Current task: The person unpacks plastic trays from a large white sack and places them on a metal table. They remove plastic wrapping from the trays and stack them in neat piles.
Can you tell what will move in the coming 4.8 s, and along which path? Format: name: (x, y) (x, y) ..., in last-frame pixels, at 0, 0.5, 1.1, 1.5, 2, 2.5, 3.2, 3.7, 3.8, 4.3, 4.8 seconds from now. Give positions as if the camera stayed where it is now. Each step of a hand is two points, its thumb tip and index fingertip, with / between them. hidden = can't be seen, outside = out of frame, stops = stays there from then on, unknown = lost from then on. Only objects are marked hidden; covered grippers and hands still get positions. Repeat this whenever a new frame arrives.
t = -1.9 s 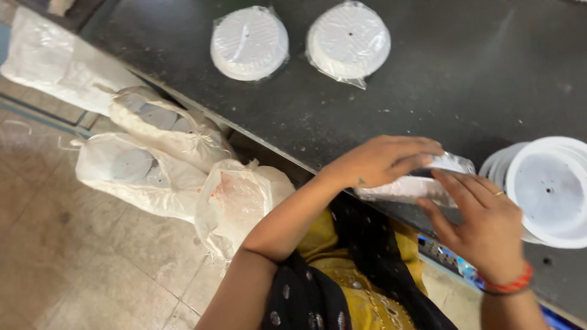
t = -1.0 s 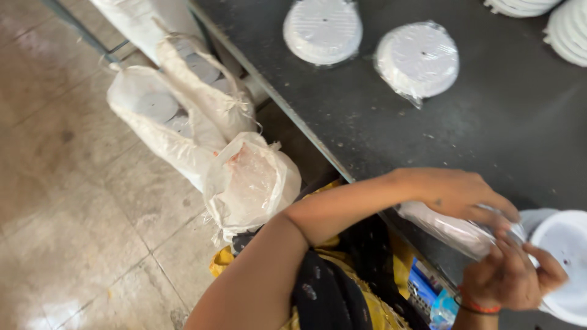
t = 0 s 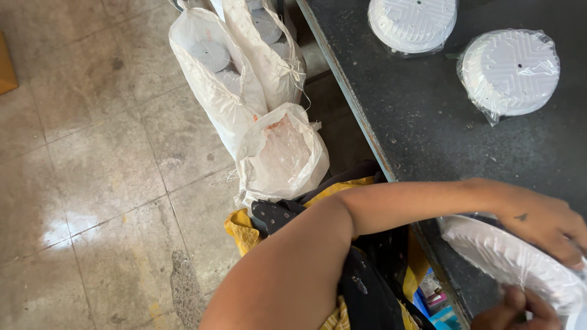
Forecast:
white round ribbed tray: (514, 261) (514, 261) (546, 277) (573, 276) (511, 243) outside outside outside outside outside outside
white round plastic tray: hidden hidden hidden hidden hidden (514, 231) outside (586, 327) (586, 327) hidden hidden
clear plastic bag: (514, 261) (515, 262) (525, 272) (542, 248) (537, 244) (458, 175) (395, 165) (397, 165) (397, 165) (404, 173) (374, 124)
left hand: (572, 266)/(585, 268) (571, 271)/(581, 252) (491, 243)/(487, 239) (545, 256)/(544, 210) outside/(580, 190) (413, 128)/(412, 134) (380, 118)/(384, 115) (381, 118)/(384, 115) (382, 119)/(385, 116) (386, 127)/(389, 123) (338, 88)/(339, 83)
right hand: (518, 298)/(521, 297) (464, 282)/(491, 290) (486, 298)/(516, 297) outside (461, 236)/(491, 206) outside outside outside outside outside outside

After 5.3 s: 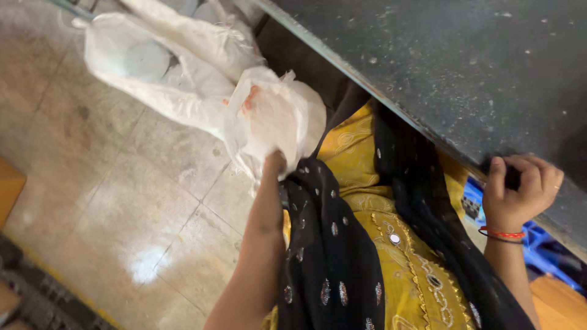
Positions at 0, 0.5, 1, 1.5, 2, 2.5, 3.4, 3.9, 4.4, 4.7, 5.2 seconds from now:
white round ribbed tray: outside outside outside outside outside outside outside outside outside outside (570, 56)
clear plastic bag: outside outside outside outside outside outside outside outside outside outside (570, 58)
left hand: (281, 152)/(281, 146) (271, 88)/(272, 89) (536, 124)/(541, 117) outside outside outside outside outside outside outside (515, 76)/(510, 23)
right hand: (497, 170)/(502, 173) outside outside outside outside outside outside outside outside outside outside

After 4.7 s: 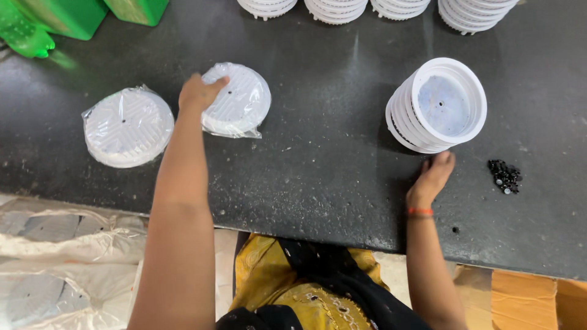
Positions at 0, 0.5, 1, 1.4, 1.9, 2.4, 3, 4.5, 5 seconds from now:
white round ribbed tray: (234, 99) (314, 168) (325, 206) (357, 219) (349, 214) (362, 211) (358, 205) (373, 209) (429, 198)
white round plastic tray: hidden hidden hidden hidden hidden hidden hidden (362, 206) (426, 196)
clear plastic bag: (234, 102) (313, 170) (324, 208) (356, 221) (345, 218) (361, 214) (359, 207) (305, 200) (79, 236)
left hand: (231, 76)/(199, 73) (309, 181)/(285, 158) (338, 188)/(349, 168) (360, 211)/(371, 193) (363, 190)/(366, 177) (370, 188)/(372, 178) (345, 251)/(350, 217) (272, 198)/(275, 196) (87, 303)/(73, 301)
right hand: (449, 151)/(451, 145) (360, 177)/(371, 159) (355, 183)/(362, 182) (364, 231)/(363, 211) (377, 200)/(374, 203) (343, 241)/(363, 229) (351, 246)/(353, 221) (406, 200)/(405, 189) (463, 201)/(451, 191)

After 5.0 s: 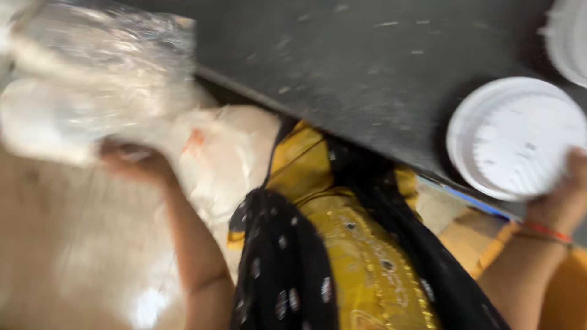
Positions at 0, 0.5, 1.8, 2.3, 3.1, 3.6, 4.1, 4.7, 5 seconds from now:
white round ribbed tray: (527, 142) (535, 176) (511, 130) outside outside outside stops
white round plastic tray: (509, 138) (511, 127) (488, 135) (565, 151) hidden hidden hidden hidden hidden
clear plastic bag: (115, 73) (208, 141) hidden hidden hidden hidden hidden hidden hidden
white round ribbed tray: outside outside outside outside outside outside (438, 122) (448, 133) (448, 134)
clear plastic bag: outside outside outside outside outside outside (439, 122) (450, 133) (453, 133)
left hand: (130, 143)/(117, 138) (212, 160)/(211, 155) unknown
right hand: (568, 158)/(556, 141) (579, 205)/outside (450, 169)/(466, 157) outside outside (459, 143)/(464, 145) (437, 125)/(469, 108) (510, 149)/(507, 143) (428, 137)/(450, 131)

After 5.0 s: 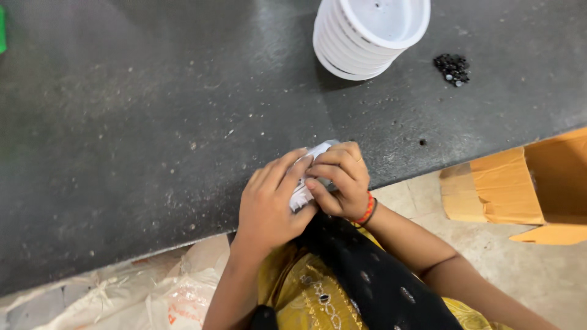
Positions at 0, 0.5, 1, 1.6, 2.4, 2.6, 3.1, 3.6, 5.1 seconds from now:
white round ribbed tray: (310, 176) (292, 179) (291, 176) (283, 176) (304, 157) (302, 163) (311, 166) (301, 167) (343, 150)
white round plastic tray: hidden (275, 164) (275, 158) (266, 150) (291, 133) (288, 139) hidden hidden (326, 143)
clear plastic bag: (310, 175) (291, 175) (289, 171) (281, 171) (303, 153) (301, 160) (309, 164) (321, 159) (213, 178)
left hand: (311, 197)/(308, 156) (265, 183)/(278, 166) (260, 171)/(267, 156) (236, 160)/(237, 148) (284, 184)/(285, 174) (281, 178)/(258, 168) (314, 186)/(275, 162) (336, 196)/(304, 176) (141, 174)/(149, 170)
right hand: (307, 182)/(313, 170) (286, 188)/(296, 174) (282, 196)/(284, 185) (284, 207)/(290, 197) (307, 199)/(316, 185) (333, 178)/(350, 162) (339, 195)/(323, 180) (298, 185)/(292, 155) (361, 141)/(370, 135)

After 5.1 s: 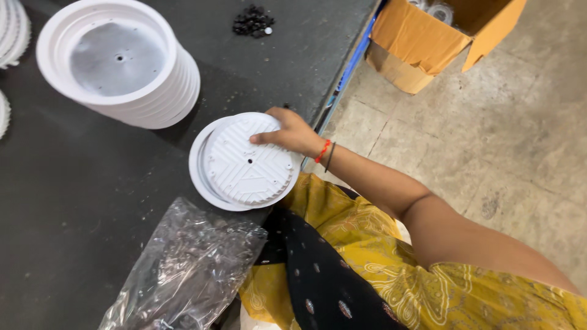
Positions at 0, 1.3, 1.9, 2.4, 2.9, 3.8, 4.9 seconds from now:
white round ribbed tray: (251, 159) (251, 149) (249, 140) (253, 101) (131, 9) outside (110, 14)
white round plastic tray: (234, 167) (254, 154) (252, 147) (241, 116) (120, 26) (127, 26) hidden
clear plastic bag: (183, 273) (216, 248) (218, 240) (222, 239) (224, 238) (228, 236) (227, 297)
left hand: (123, 329)/(133, 315) (150, 306)/(175, 304) (153, 297)/(177, 298) (156, 294)/(178, 298) (156, 289)/(176, 296) (158, 286)/(177, 293) outside
right hand: (255, 140)/(262, 124) (284, 181)/(280, 177) (279, 177)/(271, 168) (269, 129)/(270, 105) (139, 33)/(132, 4) (151, 51)/(164, 26) (245, 252)/(222, 261)

